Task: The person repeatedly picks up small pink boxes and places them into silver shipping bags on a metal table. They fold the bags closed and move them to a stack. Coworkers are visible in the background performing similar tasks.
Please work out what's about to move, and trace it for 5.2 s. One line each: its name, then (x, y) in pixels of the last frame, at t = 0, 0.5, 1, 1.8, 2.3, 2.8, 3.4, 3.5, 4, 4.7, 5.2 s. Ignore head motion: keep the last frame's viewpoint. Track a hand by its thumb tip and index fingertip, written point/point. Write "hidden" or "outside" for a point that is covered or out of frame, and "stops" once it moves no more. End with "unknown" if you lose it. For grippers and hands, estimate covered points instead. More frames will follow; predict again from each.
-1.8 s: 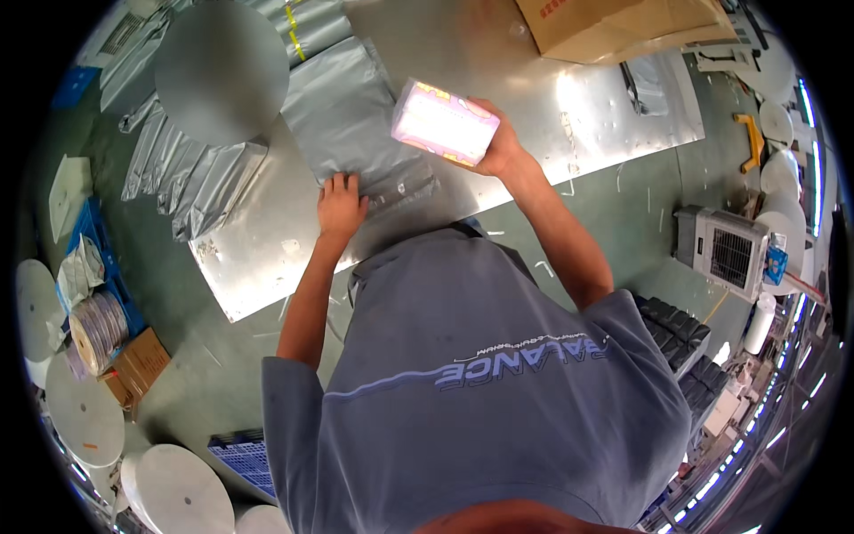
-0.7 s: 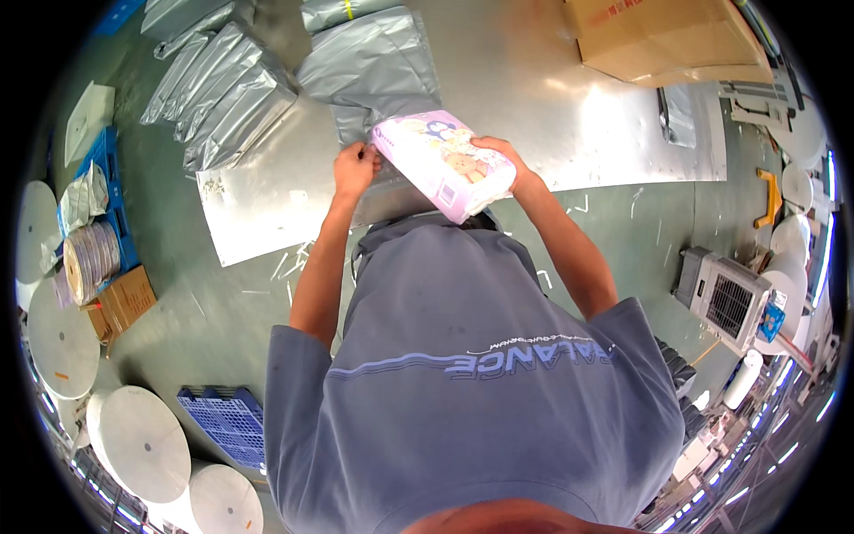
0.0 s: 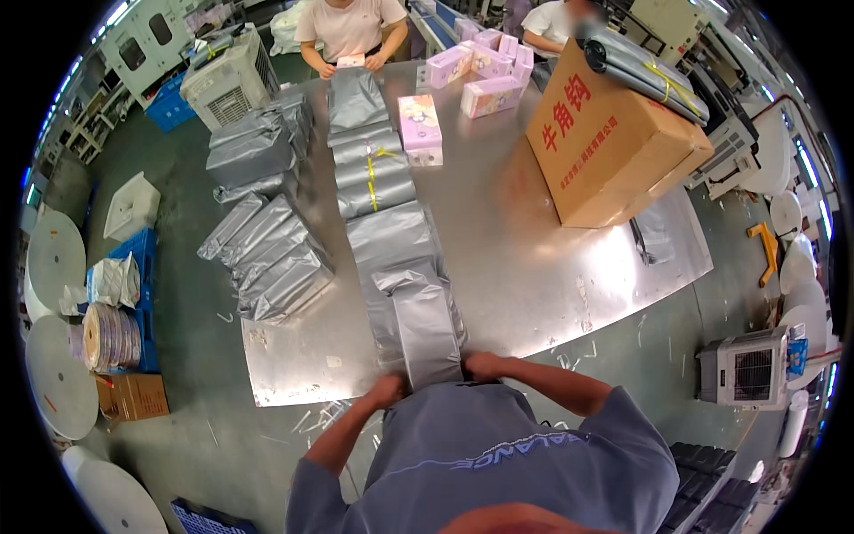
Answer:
silver shipping bag: (424, 327) (404, 274) (404, 275) (407, 278) (399, 282) (346, 250) (312, 274) (306, 271) (317, 308) stops
pink tissue box: (420, 128) (420, 128) (420, 128) (420, 128) (420, 128) (420, 128) (463, 162) (476, 197) (496, 299) (478, 308) (441, 350)
silver shipping bag: hidden hidden hidden hidden hidden (403, 281) (403, 281) (403, 281) (403, 281) (403, 277) (401, 259)
left hand: (404, 390)/(407, 384) (424, 346)/(422, 338) (455, 341)/(452, 338) (390, 338)/(397, 332) (372, 320)/(378, 330) (344, 319)/(320, 293) (293, 336)/(288, 305) (287, 330)/(282, 299) (470, 289)/(469, 291) (409, 325)/(408, 313) (401, 302)/(400, 302)
right hand: (466, 373)/(467, 370) (451, 336)/(451, 341) (457, 341)/(448, 341) (464, 331)/(449, 329) (436, 300)/(444, 309) (417, 243)/(415, 230) (471, 191)/(477, 157) (488, 242)/(495, 202) (537, 287)/(520, 289) (497, 285)/(475, 290) (463, 331)/(446, 326)

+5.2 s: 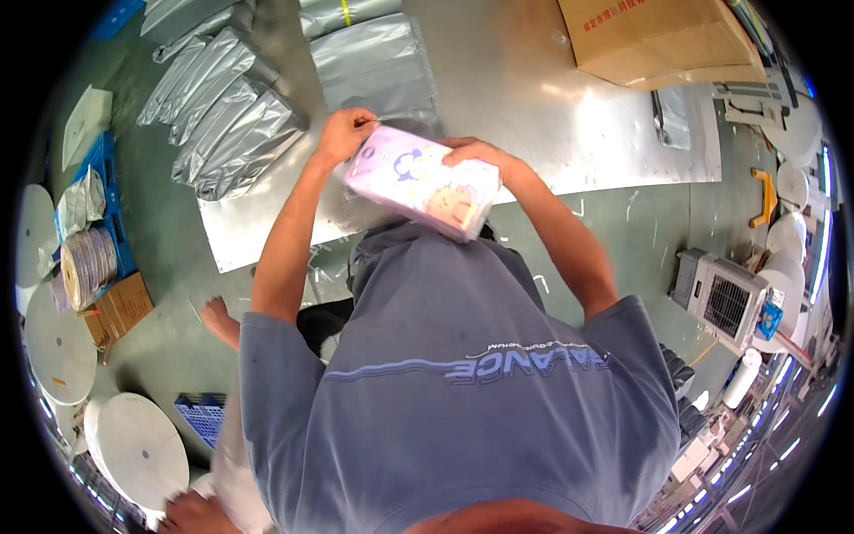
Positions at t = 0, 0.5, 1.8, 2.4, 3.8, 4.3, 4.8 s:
pink tissue box: (423, 182) (426, 157) hidden hidden hidden hidden hidden
silver shipping bag: (376, 77) (374, 82) (381, 107) (383, 94) (207, 134) (200, 134) (200, 134)
pink tissue box: hidden hidden hidden hidden outside outside (434, 113)
left hand: (373, 126)/(373, 125) (381, 153)/(377, 154) (444, 178)/(442, 173) (363, 188)/(380, 175) (257, 138)/(250, 115) (385, 48)/(393, 55) (413, 117)/(385, 79)
right hand: (451, 160)/(430, 154) (452, 151)/(449, 141) (450, 184)/(438, 184) (455, 170)/(433, 164) outside outside (450, 139)/(459, 105)

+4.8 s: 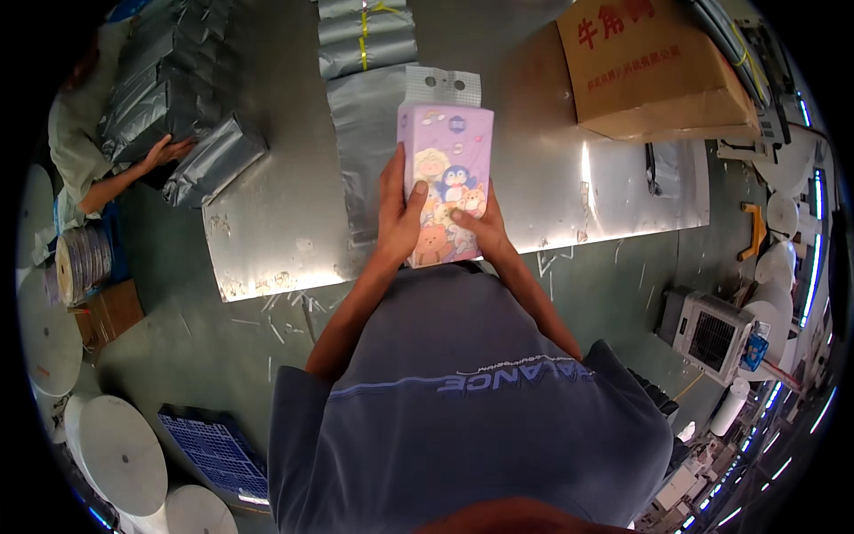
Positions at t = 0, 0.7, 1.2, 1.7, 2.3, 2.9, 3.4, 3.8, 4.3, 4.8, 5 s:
pink tissue box: (446, 180) (466, 210) (443, 230) (436, 220) (407, 232) hidden hidden hidden hidden hidden hidden
silver shipping bag: (368, 147) (383, 153) (386, 142) (390, 143) (384, 138) (390, 137) (383, 146) (375, 159) (388, 147) (378, 148) (319, 149)
left hand: (427, 185)/(403, 144) (376, 203)/(376, 194) (384, 195)/(380, 188) (426, 237)/(412, 210) (369, 208)/(365, 207) (372, 226)/(362, 219) (442, 220)/(442, 210) (294, 335)/(294, 330) (365, 226)/(371, 218) (351, 176)/(343, 178) (296, 188)/(279, 158)
right hand: (458, 205)/(468, 169) (495, 209)/(467, 200) (469, 214)/(446, 213) (466, 211)/(440, 210) (442, 204)/(444, 192) (444, 200)/(450, 205) (446, 217)/(435, 220) (451, 221)/(442, 209) (449, 212)/(438, 207) (413, 183)/(411, 170) (435, 113)/(436, 88)

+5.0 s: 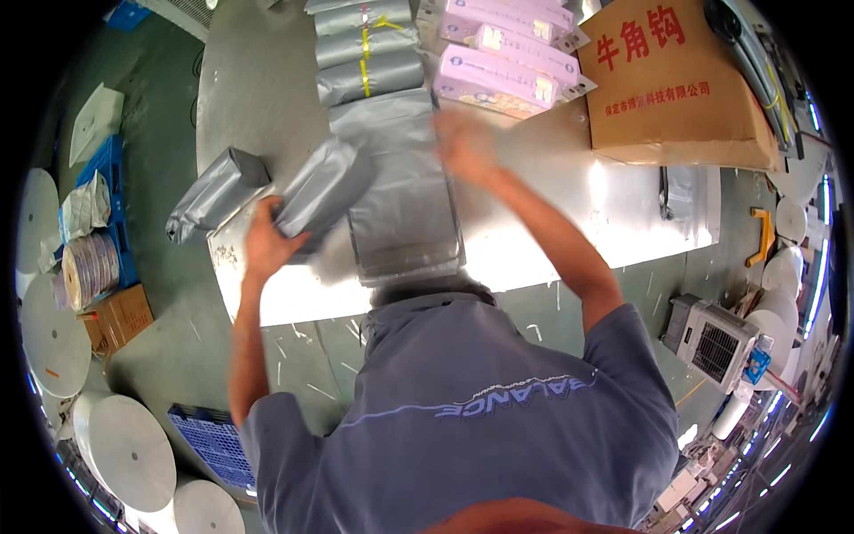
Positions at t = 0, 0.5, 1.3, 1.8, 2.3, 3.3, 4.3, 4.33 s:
silver shipping bag: (320, 191) (240, 211) stops
pink tissue box: (502, 81) (500, 113) (492, 258) (446, 289) (451, 276) (409, 254) hidden hidden
silver shipping bag: (403, 194) (403, 194) (392, 196) (392, 188) (390, 179) (393, 198) (386, 216) (392, 214)
left hand: (299, 233)/(280, 204) (337, 252)/(333, 235) (380, 232)/(378, 228) (385, 227)/(383, 221) (380, 212)/(375, 203) (377, 272)/(372, 267) (313, 341)/(316, 326) (311, 340)/(313, 323)
right hand: (439, 149)/(439, 122) (519, 142)/(529, 95) (529, 225)/(501, 221) (478, 254)/(461, 254) (491, 245)/(468, 248) (448, 249)/(450, 247) (466, 263)/(446, 245) (468, 263)/(444, 247)

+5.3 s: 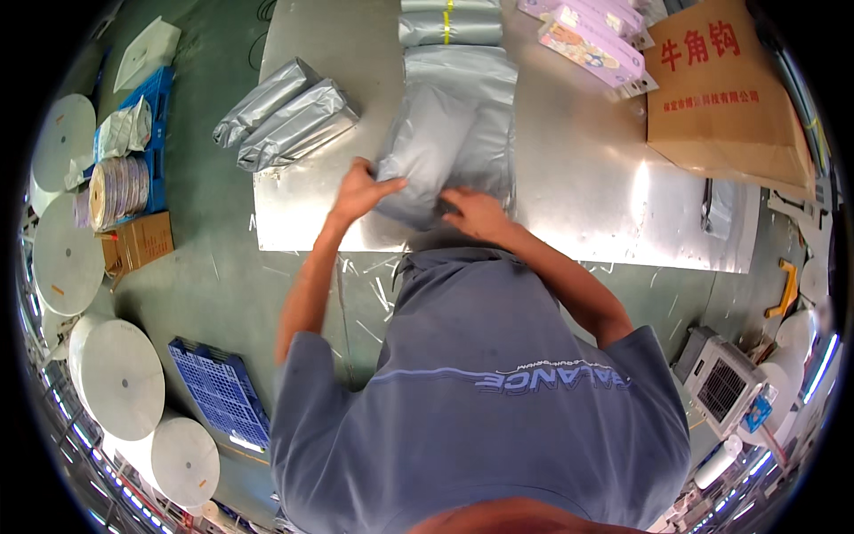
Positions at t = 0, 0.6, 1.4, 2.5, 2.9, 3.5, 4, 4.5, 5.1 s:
silver shipping bag: (424, 154) (295, 141) (305, 60) stops
pink tissue box: (591, 49) (579, 35) (523, 188) (494, 221) (500, 211) (468, 252) hidden hidden hidden
silver shipping bag: (478, 120) (478, 120) (478, 120) (460, 110) (443, 104) (468, 177) (464, 122) (461, 134) (467, 129)
left hand: (403, 184)/(372, 172) (252, 161)/(253, 114) (489, 144)/(490, 143) (433, 158)/(434, 153) (441, 171)/(438, 172) (420, 250)/(423, 245) (489, 210)/(491, 197) (408, 242)/(412, 238) (426, 199)/(423, 196)
right hand: (453, 214)/(445, 192) (595, 67)/(610, 34) (552, 176)/(530, 165) (517, 202)/(498, 191) (525, 205)/(507, 191) (491, 244)/(495, 239) (498, 208)/(488, 209) (506, 218)/(498, 205) (514, 202)/(508, 195)

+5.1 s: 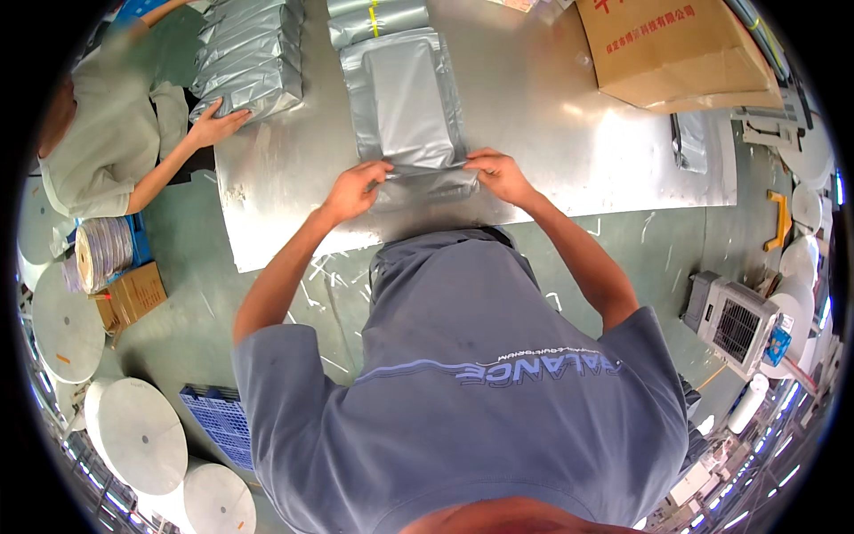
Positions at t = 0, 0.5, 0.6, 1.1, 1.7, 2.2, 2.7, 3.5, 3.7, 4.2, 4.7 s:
silver shipping bag: (407, 107) (406, 112) (382, 117) (240, 126) (259, 98) (259, 98) hidden hidden hidden hidden hidden
pink tissue box: (520, 4) (520, 4) (520, 4) outside (491, 109) (480, 150) (485, 161) (449, 171) (427, 184) hidden hidden
left hand: (383, 185)/(380, 183) (377, 141)/(373, 146) (367, 140)/(351, 148) (233, 168)/(214, 143) (470, 119)/(454, 80) (450, 163)/(442, 128) (388, 163)/(389, 152) (404, 169)/(401, 172) (392, 170)/(386, 169) (389, 187)/(384, 186) (465, 172)/(463, 162)
right hand: (471, 169)/(464, 164) (442, 147)/(439, 128) (433, 152)/(421, 134) outside (525, 85)/(492, 93) (516, 135)/(481, 131) (535, 165)/(499, 160) (483, 166)/(461, 159) (463, 153)/(469, 143) (469, 156)/(470, 161) (468, 171)/(461, 172)

